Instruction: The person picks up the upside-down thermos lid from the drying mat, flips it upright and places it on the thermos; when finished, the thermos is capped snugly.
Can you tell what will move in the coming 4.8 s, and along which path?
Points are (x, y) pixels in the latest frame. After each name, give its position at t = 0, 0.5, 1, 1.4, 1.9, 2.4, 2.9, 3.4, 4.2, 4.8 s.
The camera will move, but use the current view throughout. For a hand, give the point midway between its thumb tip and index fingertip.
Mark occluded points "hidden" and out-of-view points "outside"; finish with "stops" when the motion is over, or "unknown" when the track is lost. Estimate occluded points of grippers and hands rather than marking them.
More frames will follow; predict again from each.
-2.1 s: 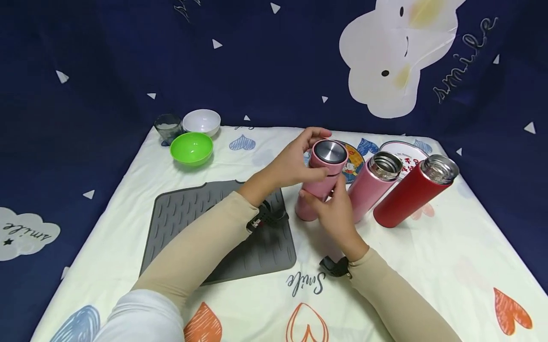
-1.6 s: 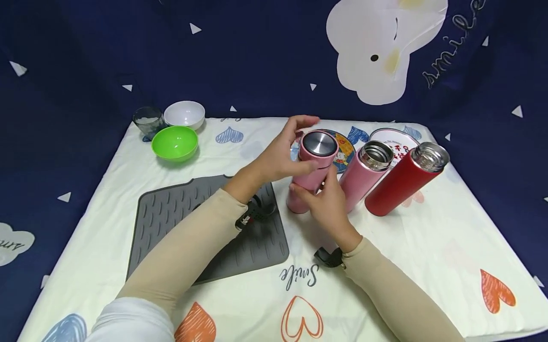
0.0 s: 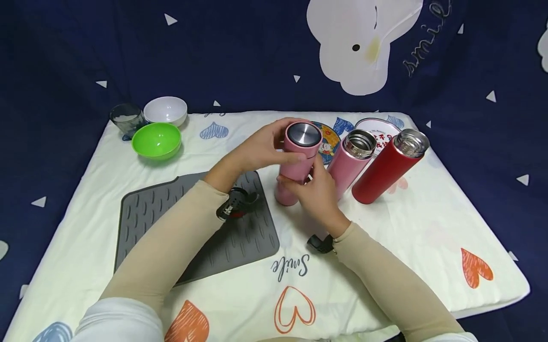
pink thermos lid: hidden hidden hidden hidden (194, 212) (193, 211) (273, 235) (288, 215) (264, 198) (324, 188)
pink thermos: (349, 162) (349, 162) (349, 162) (349, 162) (349, 162) (349, 162) (349, 162) (349, 162) (346, 168) (313, 223)
left hand: (300, 139) (303, 141) (302, 142) (299, 143) (247, 151) (188, 214) (267, 236) (285, 216) (260, 202) (315, 192)
right hand: (284, 165) (285, 165) (285, 165) (285, 164) (299, 188) (308, 217) (268, 225) (287, 222) (332, 170) (300, 225)

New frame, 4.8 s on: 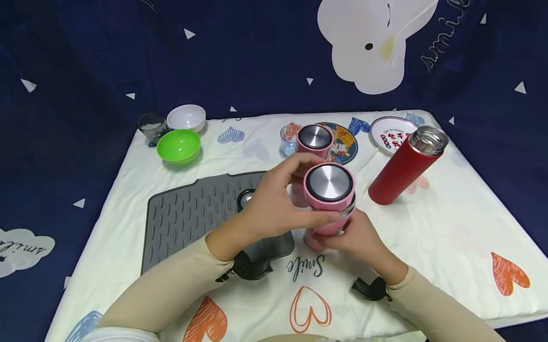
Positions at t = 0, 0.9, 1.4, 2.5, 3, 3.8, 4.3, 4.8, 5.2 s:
pink thermos lid: (330, 187) (342, 192) (342, 189) (343, 190) (339, 188) (341, 190) stops
left hand: (324, 191) (339, 193) (341, 191) (341, 195) (342, 193) (340, 191) (341, 197) stops

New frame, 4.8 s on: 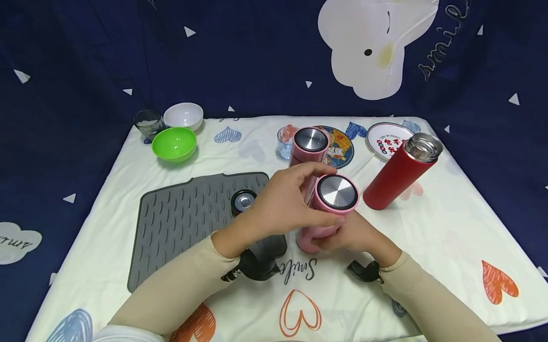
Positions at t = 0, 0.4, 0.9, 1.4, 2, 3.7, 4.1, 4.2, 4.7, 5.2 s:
pink thermos lid: (336, 196) (335, 196) (334, 196) (346, 197) (363, 146) stops
red thermos lid: (243, 202) (243, 202) (243, 202) (243, 202) (244, 203) (299, 230) (279, 215) (271, 212) (260, 194) (335, 186)
pink thermos: (321, 227) (319, 227) (320, 224) (329, 219) (346, 174) (339, 166) stops
red thermos: (401, 172) (401, 172) (401, 172) (401, 172) (401, 172) (401, 172) (401, 172) (401, 172) (392, 188) (327, 224)
left hand: (333, 197) (335, 198) (333, 199) (321, 201) (242, 196) (302, 231) (281, 219) (273, 215) (264, 194) (340, 187)
right hand: (305, 225) (306, 226) (305, 226) (312, 225) (330, 176) (296, 230) (383, 182) (396, 171) (374, 185) (312, 218)

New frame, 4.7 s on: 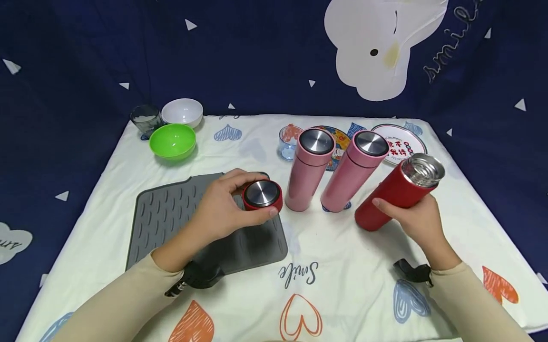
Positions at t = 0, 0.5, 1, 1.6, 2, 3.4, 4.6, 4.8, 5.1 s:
red thermos lid: (263, 197) (345, 192) (355, 200) stops
red thermos: (397, 193) (332, 229) (335, 225) (335, 222) (337, 223) (339, 225) (337, 223) (338, 225) (335, 227)
left hand: (267, 197) (350, 193) (356, 199) (353, 199) (354, 197) (353, 201) stops
right hand: (379, 188) (315, 222) (317, 225) stops

